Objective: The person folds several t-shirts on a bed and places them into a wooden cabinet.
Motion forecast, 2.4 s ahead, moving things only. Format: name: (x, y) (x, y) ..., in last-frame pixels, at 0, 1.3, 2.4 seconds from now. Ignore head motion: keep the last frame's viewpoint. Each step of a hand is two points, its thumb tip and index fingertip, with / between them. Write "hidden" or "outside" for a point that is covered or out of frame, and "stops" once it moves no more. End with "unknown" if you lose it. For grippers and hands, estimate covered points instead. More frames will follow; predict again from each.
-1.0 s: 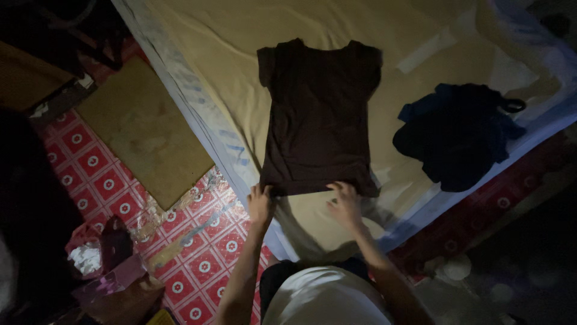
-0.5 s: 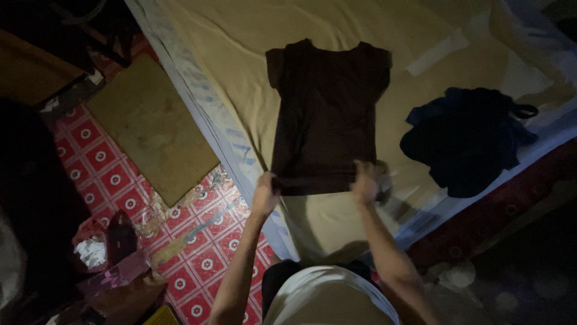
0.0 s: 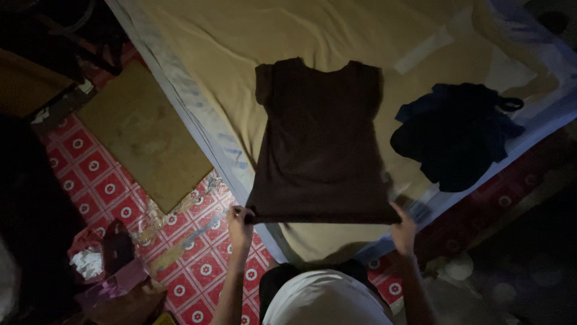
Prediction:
dark brown t-shirt: (321, 143) (323, 170) (316, 167)
left hand: (248, 224)/(251, 212) (272, 95)/(264, 99) (391, 213)/(390, 202)
right hand: (394, 225)/(392, 202) (416, 95)/(398, 100) (403, 96)/(411, 96)

